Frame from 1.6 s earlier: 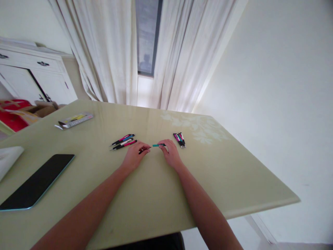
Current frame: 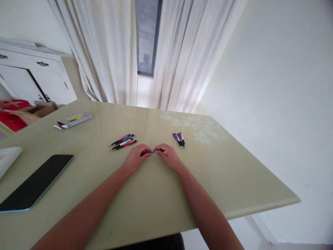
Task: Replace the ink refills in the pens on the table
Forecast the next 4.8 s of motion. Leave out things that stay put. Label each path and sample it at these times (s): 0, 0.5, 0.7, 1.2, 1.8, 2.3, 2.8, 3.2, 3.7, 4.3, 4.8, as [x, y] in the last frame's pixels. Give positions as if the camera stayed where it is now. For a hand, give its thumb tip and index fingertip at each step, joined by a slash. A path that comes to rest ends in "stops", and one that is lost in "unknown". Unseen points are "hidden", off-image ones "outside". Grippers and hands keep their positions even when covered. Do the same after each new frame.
teal pen: [155, 152] [156, 156] [155, 154] [156, 150] [158, 149] [159, 148] [160, 147] [160, 146] [160, 147] [161, 147] [157, 153]
black pen grip section: [146, 153] [148, 156] [147, 155] [150, 152] [152, 149] [154, 148] [154, 147] [153, 147] [154, 147] [155, 148] [149, 157]
left hand: [153, 153]/[151, 153] [155, 157]/[155, 157] [155, 155]/[155, 155] [152, 151]/[156, 152] [152, 148]/[152, 150] [151, 147]/[149, 150] [150, 147]/[150, 149] [150, 146]/[150, 151] [149, 146]/[150, 151] [151, 149]/[151, 153] [155, 155]/[156, 156]
right hand: [156, 151]/[153, 152] [156, 148]/[155, 153] [156, 148]/[156, 154] [156, 149]/[156, 151] [158, 145]/[158, 151] [160, 142]/[161, 149] [162, 141]/[162, 147] [162, 141]/[162, 147] [163, 140]/[163, 146] [162, 141]/[162, 147] [159, 143]/[157, 147]

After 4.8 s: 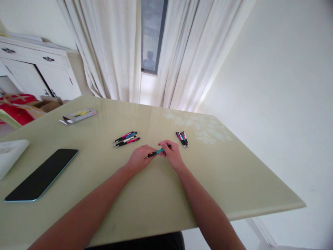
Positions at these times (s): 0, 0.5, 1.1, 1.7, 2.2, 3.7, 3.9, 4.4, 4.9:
teal pen: [160, 151] [165, 144] [161, 145] [164, 144] [163, 143] [185, 139] stops
black pen grip section: [152, 155] [159, 145] [155, 145] [159, 146] [158, 148] hidden hidden hidden hidden
pink pen: [130, 142] [130, 142] [130, 142] [130, 142] [130, 142] [160, 146] stops
black pen grip section: [121, 144] [121, 144] [121, 144] [121, 144] [121, 144] [152, 145] [153, 145] [152, 147] [149, 149]
left hand: [158, 153]/[159, 154] [156, 147]/[155, 144] [152, 145]/[153, 144] [157, 148]/[157, 147] [156, 150]/[156, 151] [148, 142]/[147, 149] [151, 145]/[149, 148] [153, 147]/[152, 150] [153, 148]/[152, 151]
right hand: [162, 141]/[160, 145] [171, 136]/[168, 139] [163, 145]/[161, 141] [165, 139]/[167, 136] [159, 147]/[155, 144] [162, 147]/[163, 148] stops

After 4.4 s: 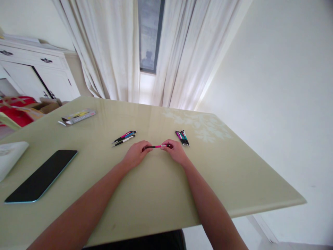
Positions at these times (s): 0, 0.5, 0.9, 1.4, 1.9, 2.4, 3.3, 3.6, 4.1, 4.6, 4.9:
pink pen: [159, 147] [158, 147] [158, 147] [162, 144] [167, 141] stops
black pen grip section: [151, 147] [149, 149] [151, 149] [146, 145] [146, 145] [146, 147] [145, 147] hidden hidden hidden hidden
right hand: [161, 147]/[162, 147] [160, 147]/[160, 147] [161, 147]/[161, 147] [163, 143]/[163, 143] [169, 142]/[168, 143] [160, 145]/[160, 146] [160, 147]/[162, 151] [155, 152]/[154, 153] [154, 152]/[152, 153] [158, 150]/[157, 152] [159, 148]/[159, 150]

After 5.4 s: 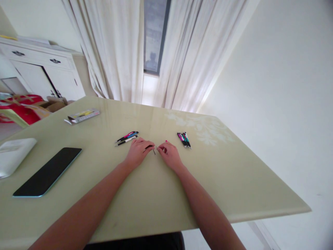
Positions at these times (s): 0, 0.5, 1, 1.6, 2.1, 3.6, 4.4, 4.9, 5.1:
black pen grip section: [149, 147] [156, 146] [162, 145] [161, 145] [161, 145] [161, 145] [162, 146] [156, 145] [155, 146]
thin ink refill: [154, 151] [154, 151] [154, 151] [153, 149] [153, 145] [150, 142] [147, 141] [144, 138] [145, 139]
left hand: [154, 147]/[154, 146] [155, 146]/[152, 144] [148, 142]/[150, 143] [150, 146]/[154, 145] [150, 145]/[151, 146] [153, 141]/[147, 141] [153, 142]/[150, 141] [149, 138]/[147, 136] [150, 139]/[148, 137]
right hand: [157, 149]/[157, 151] [156, 149]/[155, 149] [165, 149]/[166, 150] [161, 146]/[162, 147] [165, 144]/[164, 145] [158, 148]/[158, 148] [164, 148]/[162, 147] [160, 148]/[157, 146] [160, 148]/[157, 146]

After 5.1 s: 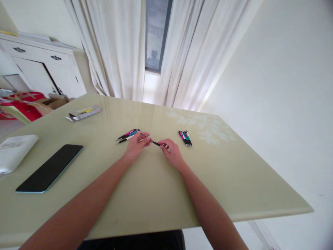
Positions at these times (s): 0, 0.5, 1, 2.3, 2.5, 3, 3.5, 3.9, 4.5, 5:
pink pen: hidden [169, 141] [166, 140] [161, 144] [161, 145] [160, 147] stops
black pen grip section: [157, 144] [156, 147] [147, 144] [151, 146] [151, 146] [150, 147] [150, 147] [152, 147] [154, 150] hidden
thin ink refill: [147, 137] [149, 138] [154, 140] hidden hidden hidden hidden hidden hidden hidden
left hand: [151, 137]/[149, 135] [156, 144]/[155, 137] [154, 142]/[157, 142] [156, 148]/[157, 143] [156, 147]/[156, 145] [156, 148]/[157, 147] [156, 148]/[157, 147] [157, 148]/[159, 148] [159, 151]/[158, 150] [159, 149]/[157, 151]
right hand: [161, 146]/[158, 144] [166, 141]/[166, 140] [167, 142]/[166, 141] [163, 145]/[162, 144] [163, 146]/[161, 145] [163, 148]/[161, 146] [163, 147]/[161, 149] [161, 146]/[160, 148] stops

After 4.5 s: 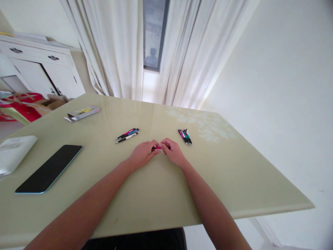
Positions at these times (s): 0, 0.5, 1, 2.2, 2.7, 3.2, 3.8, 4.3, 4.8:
pink pen: [159, 148] [160, 147] [161, 146] [161, 147] [160, 146] [161, 141] [164, 139] [162, 140] [183, 133]
black pen grip section: [153, 149] hidden hidden hidden hidden [155, 141] [157, 139] [154, 142] [178, 137]
left hand: [159, 149]/[158, 149] [158, 148]/[157, 150] [158, 148]/[157, 149] [158, 148]/[157, 149] [158, 147]/[157, 149] [153, 140]/[153, 141] [154, 141]/[154, 141] [156, 144]/[155, 142] [145, 138]/[146, 137]
right hand: [159, 144]/[160, 148] [160, 144]/[160, 146] [160, 144]/[160, 145] [161, 143]/[160, 145] [161, 143]/[160, 146] [165, 139]/[164, 142] [171, 135]/[169, 138] [166, 137]/[168, 132] [183, 130]/[180, 133]

